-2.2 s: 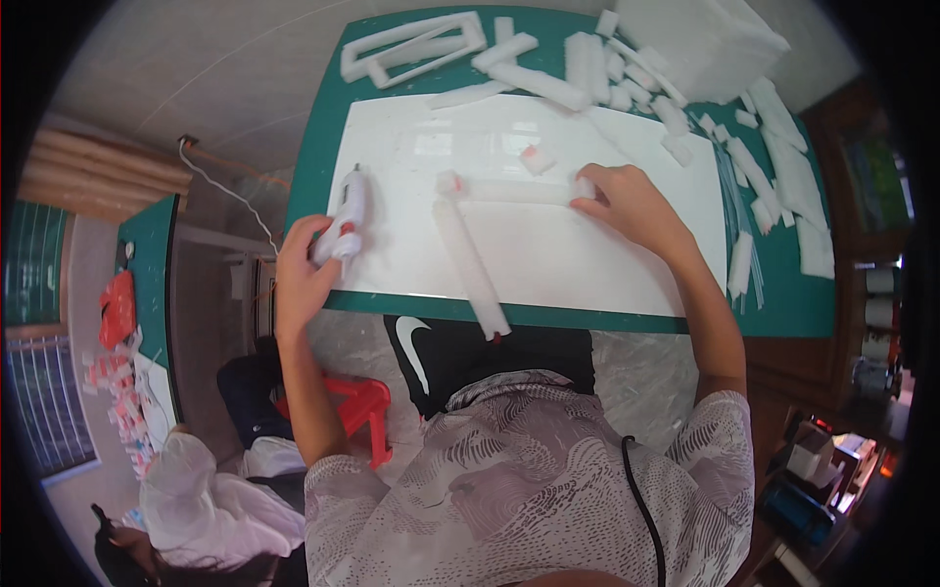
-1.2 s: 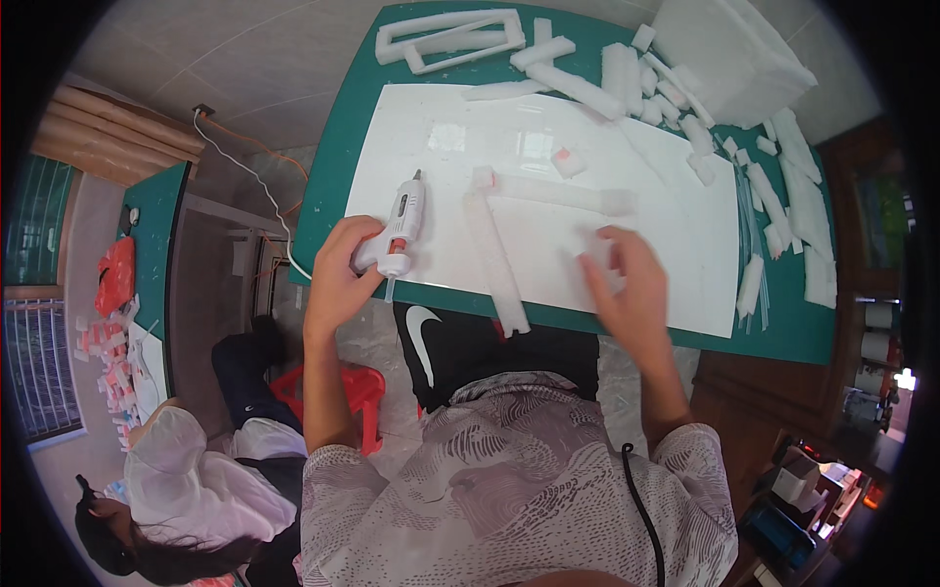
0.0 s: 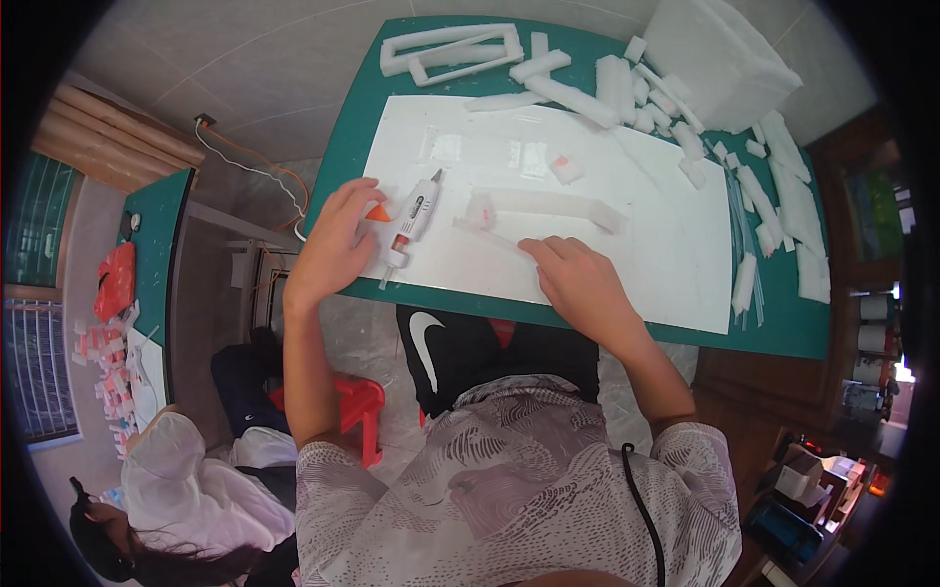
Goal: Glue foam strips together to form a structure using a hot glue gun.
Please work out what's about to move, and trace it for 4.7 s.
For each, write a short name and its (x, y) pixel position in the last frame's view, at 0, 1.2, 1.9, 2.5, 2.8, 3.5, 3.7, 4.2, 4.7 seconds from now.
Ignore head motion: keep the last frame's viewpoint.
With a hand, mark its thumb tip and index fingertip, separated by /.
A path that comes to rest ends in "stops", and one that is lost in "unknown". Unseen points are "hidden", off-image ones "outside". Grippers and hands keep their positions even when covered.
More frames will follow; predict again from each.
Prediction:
white foam strip frame: (532, 225) (539, 212) (557, 216) (563, 226) stops
left hand: (378, 237)/(386, 197) (483, 211)/(491, 168) (511, 222)/(514, 196) (507, 222)/(512, 215) (493, 236)/(512, 220) (511, 284)/(516, 220) (515, 286)/(520, 218) (518, 281)/(505, 206) (519, 280)/(502, 209)
right hand: (549, 273)/(529, 246) (569, 287)/(546, 263) (607, 265)/(588, 245) (612, 279)/(589, 254) (607, 279)/(583, 255) (600, 274)/(579, 249) (603, 271)/(584, 245) (608, 272)/(590, 247) (611, 274)/(595, 247)

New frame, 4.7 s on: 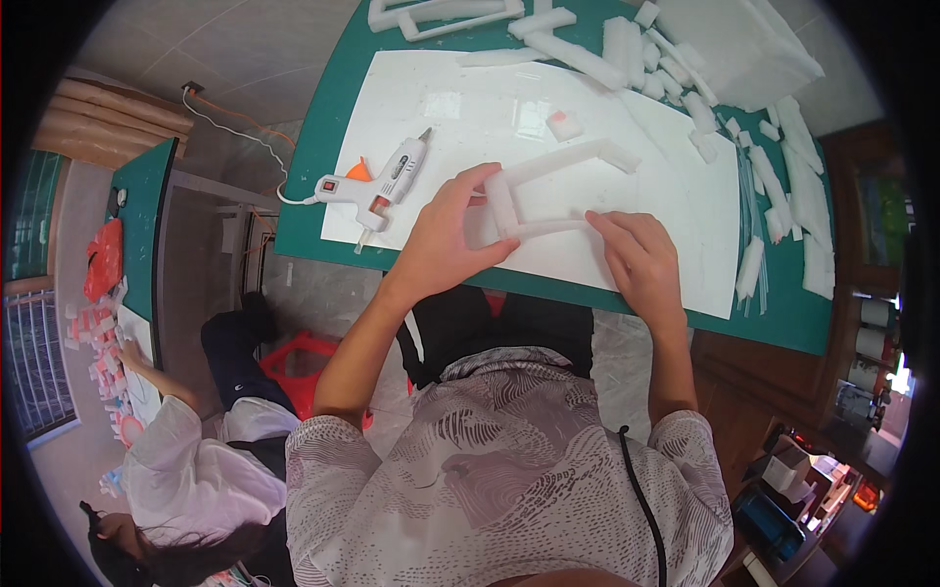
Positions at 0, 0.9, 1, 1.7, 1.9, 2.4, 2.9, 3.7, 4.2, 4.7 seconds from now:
white foam strip frame: (561, 194) (560, 202) (561, 201) (526, 254) (524, 264) (521, 270) (530, 260) (544, 261) (545, 261) (548, 247)
left hand: (511, 247)/(494, 170) (515, 247)/(485, 166) (514, 248)/(484, 167) (449, 318)/(415, 217) (441, 328)/(414, 224) (440, 330)/(418, 230) (447, 310)/(426, 227) (472, 319)/(445, 241) (476, 321)/(447, 247) (471, 307)/(453, 254)
right hand: (610, 246)/(594, 216) (612, 250)/(603, 222) (615, 248)/(610, 217) (653, 222)/(635, 171) (651, 243)/(591, 171) (652, 261)/(583, 183) (645, 249)/(594, 186) (601, 233)/(595, 171) (599, 224)/(592, 169) (666, 234)/(594, 146)

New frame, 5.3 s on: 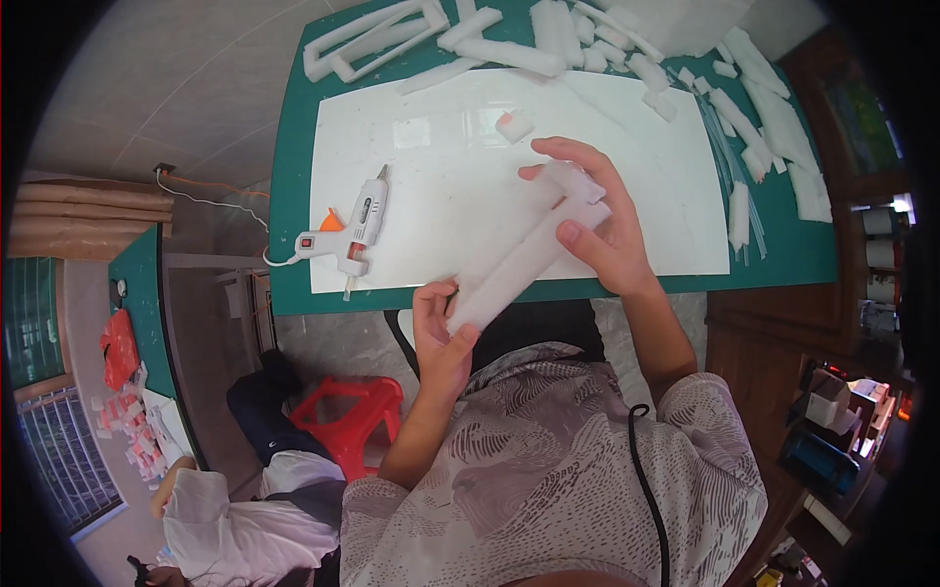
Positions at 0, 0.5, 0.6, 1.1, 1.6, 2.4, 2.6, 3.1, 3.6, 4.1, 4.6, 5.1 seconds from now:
white foam strip frame: (529, 249) (542, 240) (545, 239) (549, 241) (552, 245) (532, 220) (524, 215) (528, 203) (533, 199) (532, 197) (533, 202) (533, 207)
left hand: (471, 329)/(445, 287) (511, 334)/(472, 286) (522, 331)/(475, 282) (546, 376)/(502, 285) (481, 244)/(477, 196) (494, 243)/(482, 206) (491, 236)/(473, 194) (484, 237)/(452, 185) (489, 228)/(454, 178) (484, 229)/(455, 181) (470, 239)/(451, 194) (470, 242)/(457, 197)
right hand: (553, 235)/(547, 148) (538, 214)/(554, 131) (536, 207)/(556, 128) (523, 196)/(510, 129) (502, 256)/(449, 187) (519, 252)/(460, 180) (514, 234)/(483, 184) (511, 217)/(495, 180) (511, 208)/(497, 179) (498, 219)/(480, 167) (500, 222)/(491, 189) (500, 231)/(489, 197)

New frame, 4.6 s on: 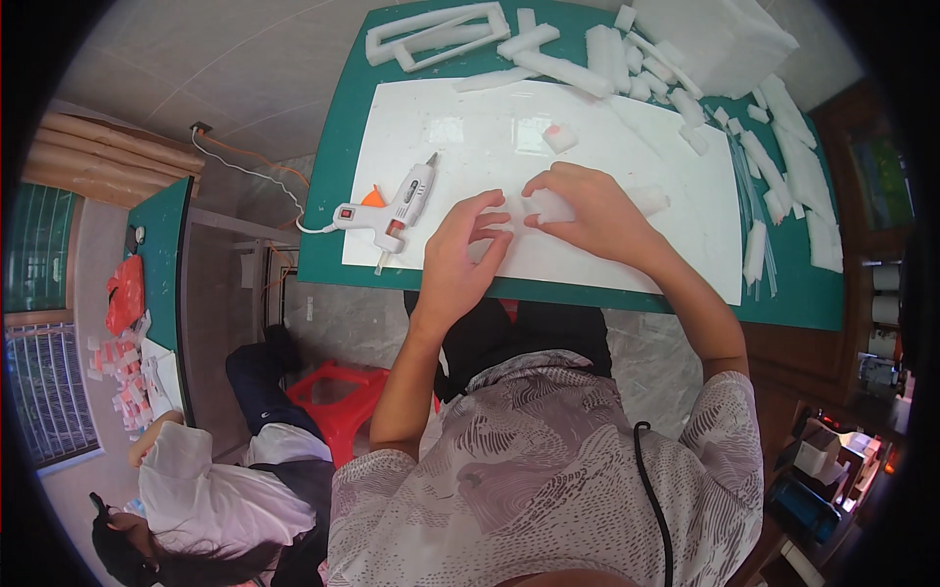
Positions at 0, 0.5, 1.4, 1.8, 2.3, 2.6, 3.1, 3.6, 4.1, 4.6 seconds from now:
white hot glue gun: (402, 205) (402, 205) (404, 207) (405, 214) (439, 272) (453, 268) (457, 264) stops
left hand: (506, 236)/(495, 191) (506, 239)/(500, 195) (355, 239)/(376, 200) (364, 245)/(382, 211) (425, 293)/(429, 266) (447, 287)/(437, 267) (453, 283)/(436, 266) (450, 284)/(435, 266) (437, 292)/(435, 270) (444, 288)/(434, 270)

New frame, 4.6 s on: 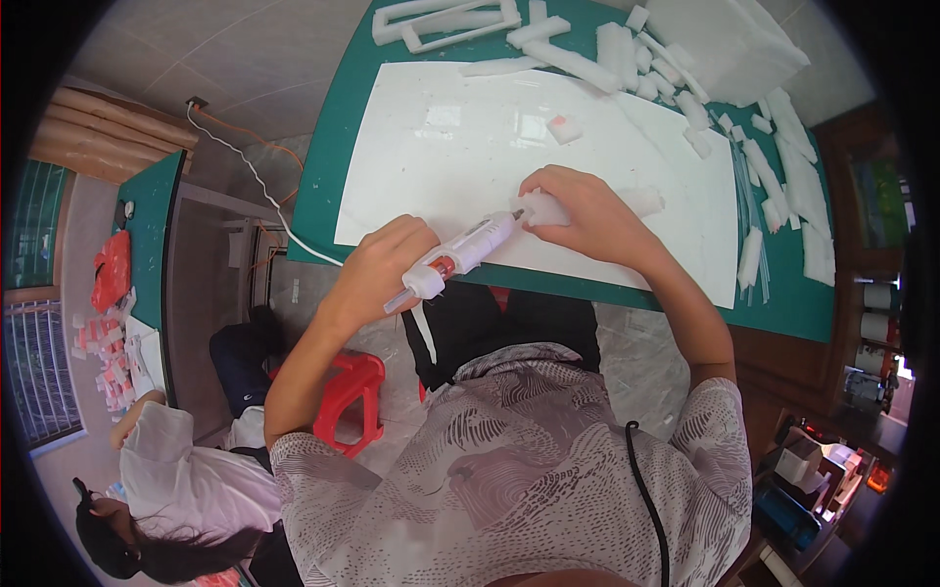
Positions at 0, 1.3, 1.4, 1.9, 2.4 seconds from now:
white hot glue gun: (455, 254) (403, 184) stops
left hand: (437, 273)/(428, 255) (511, 242)/(494, 185) (528, 240)/(506, 184) (530, 235)/(506, 190) (528, 234)/(503, 199)
right hand: (534, 228)/(529, 195) (537, 227)/(531, 193) (537, 227)/(532, 193) (549, 216)/(542, 182) (553, 217)/(544, 190)

